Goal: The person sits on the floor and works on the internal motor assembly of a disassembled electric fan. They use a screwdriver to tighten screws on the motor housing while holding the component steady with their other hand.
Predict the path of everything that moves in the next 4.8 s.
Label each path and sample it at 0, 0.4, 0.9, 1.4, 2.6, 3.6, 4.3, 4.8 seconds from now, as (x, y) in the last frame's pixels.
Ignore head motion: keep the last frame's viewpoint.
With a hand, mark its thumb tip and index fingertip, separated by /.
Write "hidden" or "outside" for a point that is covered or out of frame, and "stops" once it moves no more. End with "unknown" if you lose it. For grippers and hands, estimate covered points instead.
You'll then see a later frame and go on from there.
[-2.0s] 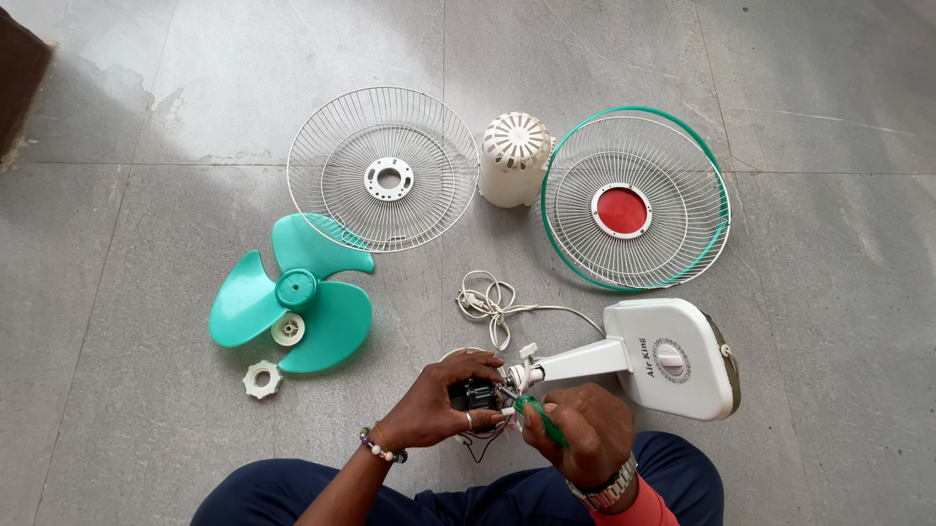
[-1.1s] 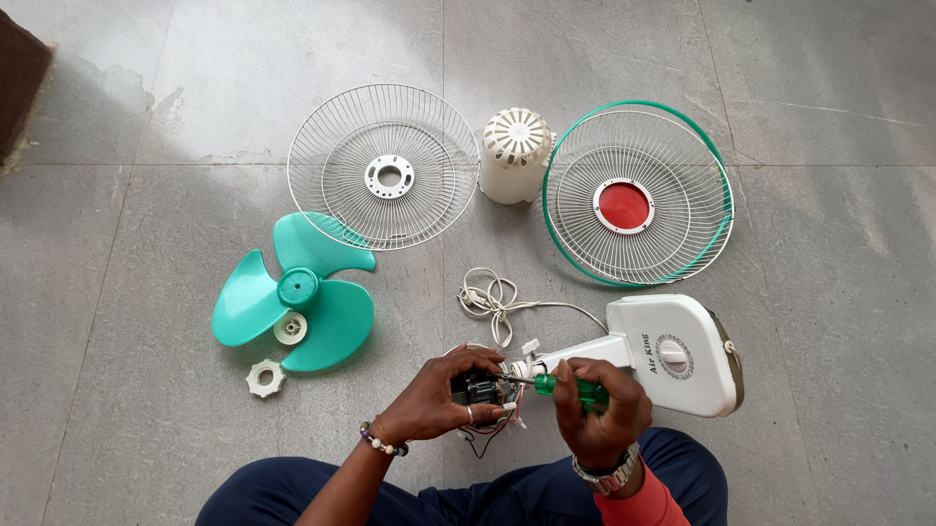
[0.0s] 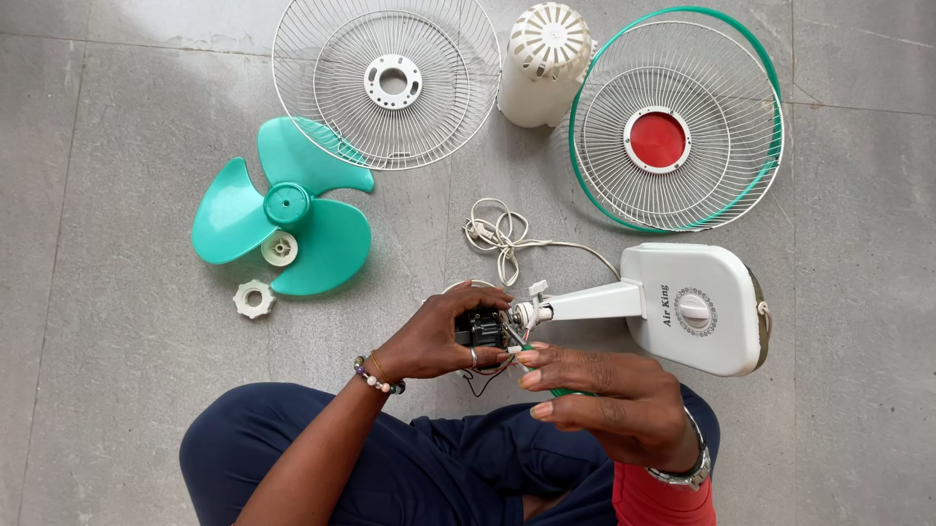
green-handled screwdriver: (535, 362) (535, 347) (534, 364) (539, 358) (553, 344) (546, 349) (544, 350) (562, 338)
right hand: (549, 423)/(544, 406) (551, 396)/(561, 363) (551, 405)/(544, 357) (541, 400)/(531, 370) (550, 376)/(573, 331) (542, 384)/(563, 338) (530, 375)/(552, 335) (562, 358)/(593, 334)

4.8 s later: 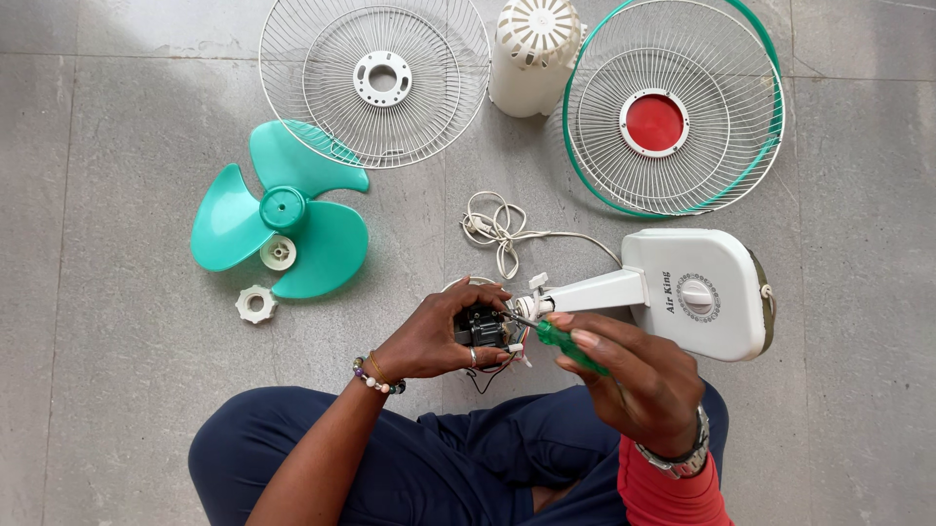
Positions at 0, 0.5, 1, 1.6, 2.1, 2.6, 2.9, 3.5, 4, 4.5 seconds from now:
green-handled screwdriver: (557, 338) (557, 339) (549, 340) (548, 342) (544, 343) (541, 341) (546, 341) (529, 358) (534, 357) (545, 355)
right hand: (558, 357)/(588, 334) (555, 359)/(585, 333) (546, 360)/(571, 331) (544, 362)/(571, 334) (543, 362)/(569, 337) (559, 363)/(560, 344) (570, 359)/(560, 336) (538, 381)/(537, 362) (539, 372)/(559, 346) (538, 368)/(586, 339)

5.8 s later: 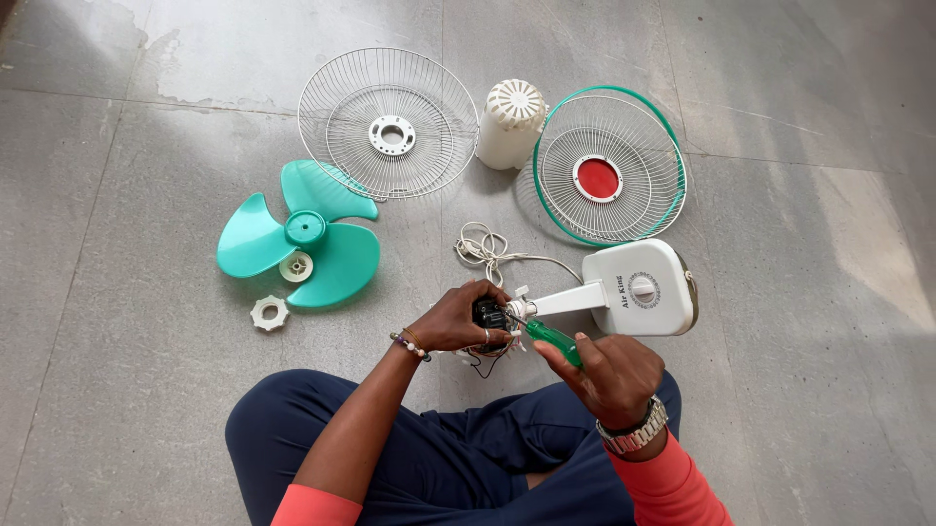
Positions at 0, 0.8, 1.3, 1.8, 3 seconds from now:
right hand: (541, 347)/(578, 335) (554, 363)/(594, 378) (553, 341)/(570, 310) (553, 342)/(578, 328) (542, 335)/(555, 300)

